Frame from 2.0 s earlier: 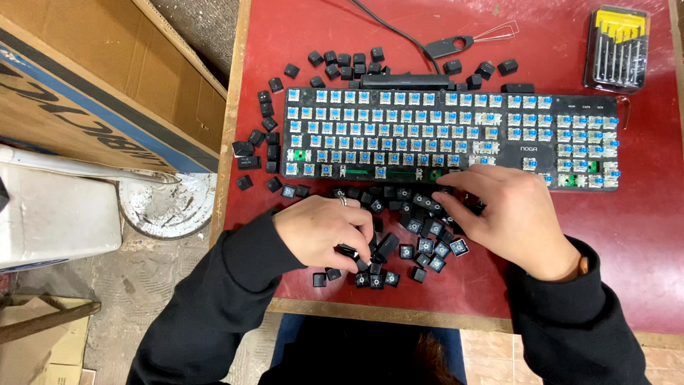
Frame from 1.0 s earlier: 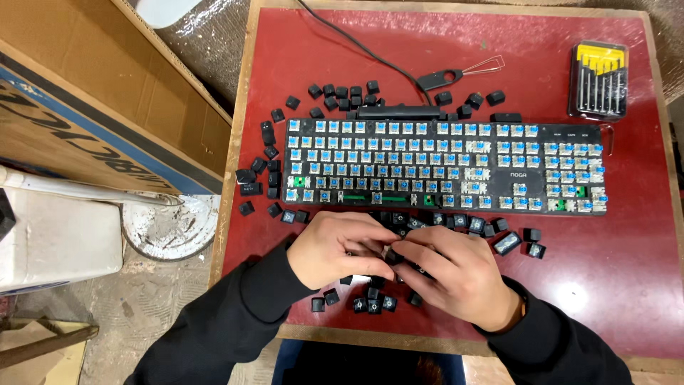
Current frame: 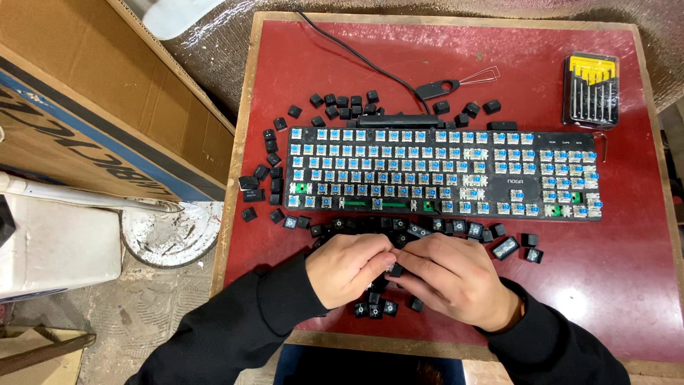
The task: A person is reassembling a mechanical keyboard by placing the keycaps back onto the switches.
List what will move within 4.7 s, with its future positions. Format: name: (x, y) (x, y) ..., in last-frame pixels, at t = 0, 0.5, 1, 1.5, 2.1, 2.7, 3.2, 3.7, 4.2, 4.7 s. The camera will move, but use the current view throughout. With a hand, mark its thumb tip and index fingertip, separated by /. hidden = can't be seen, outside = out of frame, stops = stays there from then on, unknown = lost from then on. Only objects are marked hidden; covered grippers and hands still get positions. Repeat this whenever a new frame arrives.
blue keyboard switch: (379, 254) (375, 251) (359, 223) (403, 260) (442, 207) (430, 206) stops
black keycap: (394, 269) (419, 266) hidden hidden hidden hidden hidden hidden hidden hidden
left hand: (390, 255)/(386, 265) (366, 246)/(367, 254) (350, 209)/(370, 234) (387, 257)/(385, 272) (379, 252)/(383, 218) (381, 252)/(384, 216) (380, 253)/(382, 217) (382, 255)/(380, 219) (378, 254)/(378, 217) (377, 253)/(374, 211)
right hand: (390, 279)/(398, 254) (412, 272)/(415, 261) (395, 260)/(396, 235) (403, 272)/(398, 252) (450, 207)/(444, 201) (436, 205)/(436, 205) stops

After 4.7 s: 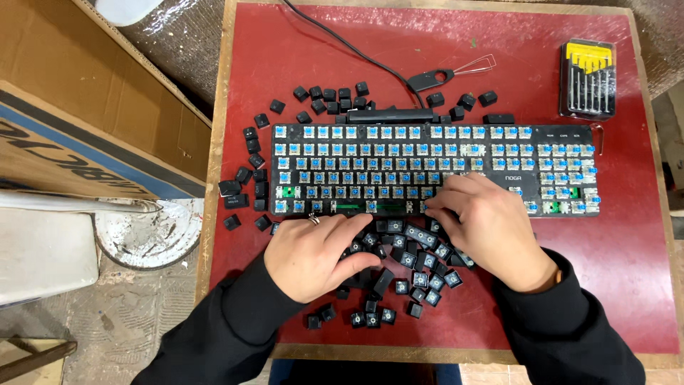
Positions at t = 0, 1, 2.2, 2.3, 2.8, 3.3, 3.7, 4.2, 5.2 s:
blue keyboard switch: hidden hidden hidden hidden (470, 194) (444, 211) (403, 242) hidden hidden
black keycap: (229, 187) (233, 183) (406, 248) (405, 252) hidden hidden hidden hidden hidden
left hand: (372, 261)/(368, 216) (244, 191)/(229, 170) (401, 248)/(412, 241) (400, 250)/(412, 242) (378, 229)/(384, 219) (384, 252)/(377, 233) (398, 250)/(403, 238) (298, 194)/(294, 187) (283, 182)/(283, 193)
right hand: (434, 208)/(432, 206) (431, 209)/(430, 205) (400, 257)/(402, 244) (402, 259)/(402, 245) (475, 202)/(465, 187) (450, 221)/(435, 198) (408, 254)/(394, 243) (420, 229)/(408, 219) (426, 217)/(416, 208)

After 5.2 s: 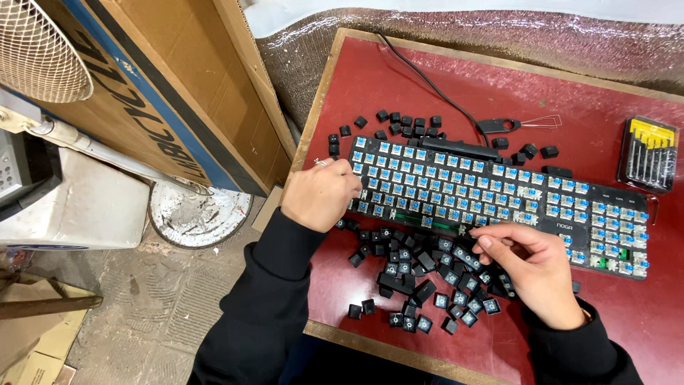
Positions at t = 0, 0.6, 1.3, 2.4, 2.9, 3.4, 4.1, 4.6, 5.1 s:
black mechanical keyboard: (496, 202) (496, 202) (496, 202) (496, 202) (493, 206) (492, 215) stops
blue keyboard switch: hidden hidden hidden hidden hidden (429, 140) (424, 142) (433, 173) (445, 218)
black keycap: hidden hidden hidden hidden hidden (436, 134) (431, 143) (438, 177) (449, 225)
left hand: (354, 186)/(351, 196) (341, 187)/(348, 198) (360, 192)/(356, 197) (356, 193)/(359, 194) (352, 193)/(355, 190) (356, 200)/(355, 201) (397, 196)/(387, 189) (379, 174)/(387, 159) (439, 203)/(441, 196)
right hand: (484, 242)/(474, 232) (479, 244)/(468, 236) (555, 220)/(552, 209) (544, 208)/(539, 202) (549, 216)/(544, 195) (549, 231)/(544, 206) (425, 150)/(429, 143) (419, 141)/(419, 133) (442, 228)/(444, 215)

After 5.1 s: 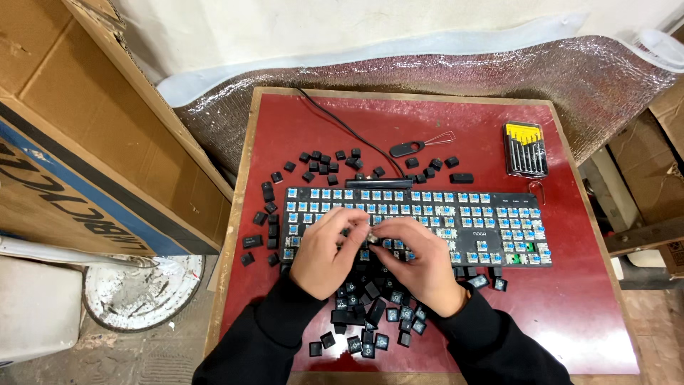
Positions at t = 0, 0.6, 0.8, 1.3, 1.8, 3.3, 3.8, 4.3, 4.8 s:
blue keyboard switch: (372, 236) (380, 251) (380, 249) (381, 249) (370, 242) (553, 231) (542, 246) stops
black keycap: (377, 242) (386, 260) (385, 259) (386, 258) (423, 188) (417, 185) stops
left hand: (365, 225)/(367, 218) (378, 260)/(380, 263) (376, 259)/(382, 263) (378, 256)/(387, 257) (365, 240)/(375, 243) (315, 235)/(327, 230) (304, 224)/(315, 218) (314, 230)/(325, 225) (311, 231)/(325, 229)
right hand: (374, 245)/(371, 234) (383, 267)/(385, 250) (384, 266)/(386, 249) (386, 268)/(394, 249) (427, 190)/(430, 187) (549, 237)/(544, 231) (532, 252)/(538, 251) (533, 248)/(535, 250) (538, 247)/(535, 247)

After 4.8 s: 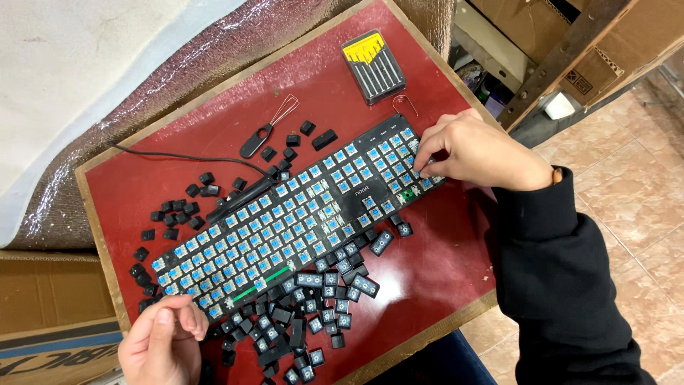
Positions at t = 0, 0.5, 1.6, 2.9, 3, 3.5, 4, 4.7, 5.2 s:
blue keyboard switch: (419, 173) (420, 173) (419, 173) hidden hidden hidden hidden hidden (378, 202)
blue keyboard switch: (214, 189) (214, 189) (214, 189) hidden hidden hidden hidden (185, 243) (226, 310)
black keycap: (206, 191) (206, 191) (206, 191) (206, 191) (206, 191) (206, 191) (206, 191) (201, 227) (238, 292)
left hand: (166, 312)/(186, 297) (176, 312)/(194, 296) (185, 314)/(202, 299) (151, 291)/(161, 287) (156, 288)/(164, 287) (164, 292)/(175, 292) (172, 287)/(183, 289) (185, 288)/(189, 280) (233, 308)/(233, 298)
right hand: (422, 172)/(419, 174) (421, 173)/(420, 175) (423, 177)/(418, 173) (305, 199)/(296, 203) (276, 208)/(271, 208) (225, 200)/(226, 190) (217, 209)/(229, 200) (198, 229)/(186, 235) (242, 309)/(220, 285)

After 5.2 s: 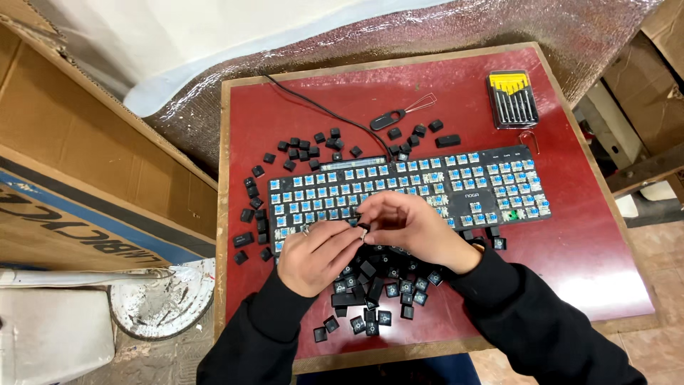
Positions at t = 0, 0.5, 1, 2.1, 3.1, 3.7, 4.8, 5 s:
blue keyboard switch: (362, 234) (363, 244) (369, 245) (343, 215) (499, 193) (537, 209) (527, 214) (529, 214)
black keycap: (364, 227) (367, 238) (373, 240) (435, 148) hidden hidden hidden hidden
left hand: (359, 237)/(366, 228) (356, 242)/(364, 232) (364, 246)/(371, 237) (341, 224)/(342, 205) (366, 257)/(366, 232) (333, 237)/(337, 228) stops
right hand: (363, 242)/(354, 214) (358, 255)/(359, 241) (368, 255)/(368, 248) (427, 151)/(433, 145) (480, 203)/(484, 189) (520, 218)/(518, 210) (519, 218)/(517, 217) (520, 218)/(521, 218)

